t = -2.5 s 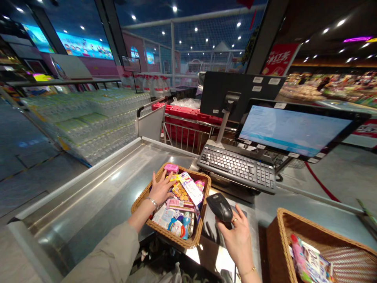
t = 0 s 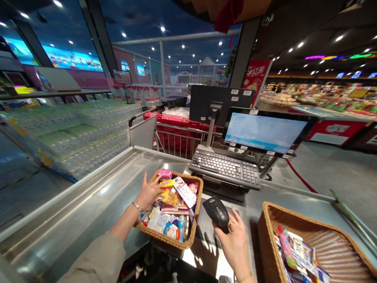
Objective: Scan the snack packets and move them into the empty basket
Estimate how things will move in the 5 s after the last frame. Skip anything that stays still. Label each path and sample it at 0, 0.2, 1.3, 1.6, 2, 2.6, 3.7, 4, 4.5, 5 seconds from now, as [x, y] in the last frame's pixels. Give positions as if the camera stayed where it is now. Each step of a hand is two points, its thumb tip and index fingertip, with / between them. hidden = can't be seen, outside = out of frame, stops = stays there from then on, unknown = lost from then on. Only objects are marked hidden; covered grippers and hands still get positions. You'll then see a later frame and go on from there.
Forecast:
black handheld barcode scanner: [216, 212] [217, 213] [224, 216] [226, 220] [228, 223] [230, 225] [250, 228] [266, 232] [295, 241] [325, 256]
yellow snack packet: [170, 195] [169, 194] [205, 194] [210, 194] [214, 195] [217, 196] [229, 199] [238, 201] [253, 205] [272, 212]
left hand: [164, 193]/[165, 194] [164, 192]/[165, 193] [195, 189]/[197, 189] [201, 189]/[203, 189] [206, 190]/[208, 188] [207, 190]/[209, 190] [220, 192]/[221, 191] [229, 193]/[230, 192] [243, 196]/[244, 196] [262, 202]/[263, 201]
right hand: [217, 225]/[216, 218] [218, 226]/[217, 218] [229, 231]/[226, 223] [234, 235]/[230, 223] [238, 239]/[233, 225] [239, 242]/[234, 226] [255, 245]/[254, 230] [268, 247]/[268, 235] [290, 254]/[295, 244] [317, 266]/[327, 260]

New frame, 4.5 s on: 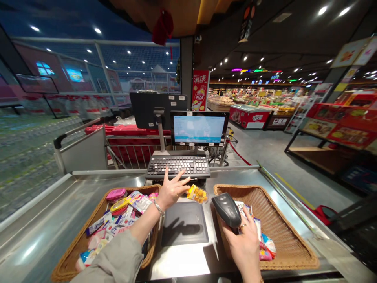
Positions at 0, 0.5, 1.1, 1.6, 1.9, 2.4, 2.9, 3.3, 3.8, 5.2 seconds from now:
black handheld barcode scanner: [227, 210] [245, 212] [267, 219] [252, 211] [234, 205] [203, 204] [179, 206] [174, 207] [177, 204] [175, 210]
yellow snack packet: [197, 194] [211, 194] [234, 204] hidden hidden hidden hidden hidden hidden hidden
flat white and pink snack packet: [140, 201] [140, 201] [140, 201] [140, 201] [140, 201] [140, 201] [140, 201] [140, 201] [140, 201] [113, 208]
left hand: [188, 189]/[190, 189] [203, 189]/[204, 188] [228, 198]/[231, 191] [209, 194]/[214, 187] [193, 196]/[197, 188] [162, 205]/[167, 196] [135, 216]/[138, 204] [133, 217]/[138, 201] [141, 213]/[146, 196] [136, 216]/[139, 199]
right hand: [224, 222]/[228, 213] [241, 222]/[247, 214] [262, 228]/[268, 226] [245, 219]/[252, 217] [230, 215]/[236, 210] [200, 216]/[205, 208] [176, 218]/[181, 214] [171, 217]/[176, 213] [174, 215]/[179, 211] [174, 221]/[177, 215]

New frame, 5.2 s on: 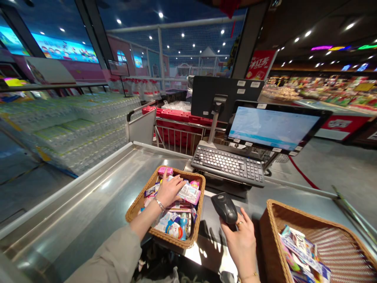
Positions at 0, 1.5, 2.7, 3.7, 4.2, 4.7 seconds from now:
black handheld barcode scanner: [224, 208] [226, 216] [230, 219] [261, 224] [294, 242] [344, 272]
flat white and pink snack packet: [188, 193] [203, 190] [207, 190] [228, 193] [249, 201] [272, 211]
left hand: [182, 197]/[187, 183] [194, 191]/[201, 178] [196, 191]/[204, 178] [216, 194]/[225, 179] [232, 199]/[244, 185] [252, 205]/[268, 195]
right hand: [224, 220]/[226, 214] [234, 231]/[231, 218] [235, 233]/[235, 222] [265, 241]/[266, 230] [296, 257]/[299, 244] outside/[343, 277]

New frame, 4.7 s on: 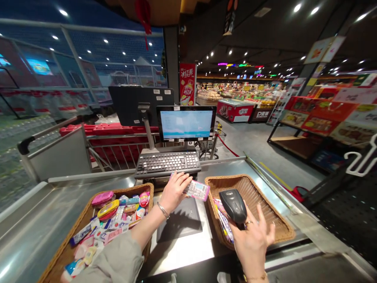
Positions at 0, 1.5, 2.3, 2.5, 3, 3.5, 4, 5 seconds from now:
black handheld barcode scanner: [233, 207] [209, 198] [169, 211] [167, 213] [165, 213] [168, 212] [169, 212] [173, 209]
flat white and pink snack packet: [197, 189] hidden [219, 209] stops
slim pink and dark red snack box: [116, 233] [116, 233] [116, 233] [116, 233] [116, 233] [112, 235] [108, 225] [114, 204]
left hand: [187, 191]/[193, 178] [162, 200]/[167, 189] [115, 232]/[119, 217] [116, 234]/[117, 222] [120, 242]/[117, 231] [121, 246]/[117, 237] [115, 231]/[120, 220] [126, 208]/[131, 198]
right hand: [230, 217]/[235, 210] [205, 210]/[213, 202] [169, 222]/[174, 215] [166, 224]/[171, 217] [165, 224]/[169, 217] [168, 224]/[172, 216] [169, 224]/[173, 215] [176, 221]/[177, 213]

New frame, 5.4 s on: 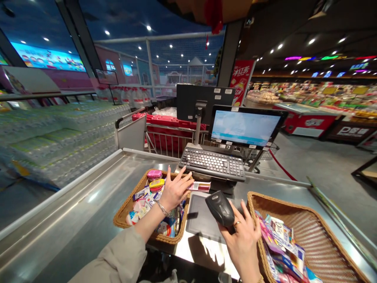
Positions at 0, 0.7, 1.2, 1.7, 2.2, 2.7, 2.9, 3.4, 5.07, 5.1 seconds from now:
black handheld barcode scanner: [220, 208] [230, 214] [232, 216] [232, 219] [234, 217] [245, 219] [251, 220] [272, 229] [292, 230] [293, 231]
slim pink and dark red snack box: [200, 186] [217, 190] [218, 191] [218, 191] [218, 191] [225, 191] [231, 191] [247, 197] hidden hidden
left hand: [190, 189]/[195, 181] [206, 192]/[209, 183] [207, 193]/[211, 184] [207, 193]/[211, 184] [207, 192]/[211, 183] [214, 193]/[218, 184] [220, 193]/[225, 184] [235, 196]/[240, 189] [232, 195]/[238, 184] [229, 195]/[235, 183]
right hand: [223, 221]/[224, 212] [234, 229]/[235, 217] [236, 231]/[237, 220] [236, 233]/[237, 219] [238, 232]/[240, 219] [245, 231]/[249, 220] [250, 234]/[256, 223] [270, 243]/[278, 231] unknown

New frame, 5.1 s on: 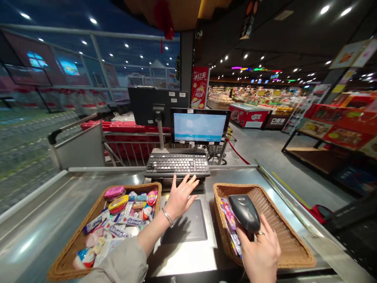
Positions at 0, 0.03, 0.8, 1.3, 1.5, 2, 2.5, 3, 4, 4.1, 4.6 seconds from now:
black handheld barcode scanner: [241, 211] [241, 211] [185, 208] [168, 213] [166, 214] stops
left hand: [196, 195]/[199, 182] [193, 195]/[197, 182] [150, 218]/[151, 199] [127, 228]/[129, 210] [123, 230]/[128, 212] [127, 224]/[132, 219] [125, 222]/[129, 224] [113, 229]/[116, 227] [116, 229]/[112, 239] [114, 228]/[110, 237] [121, 240]/[122, 226]

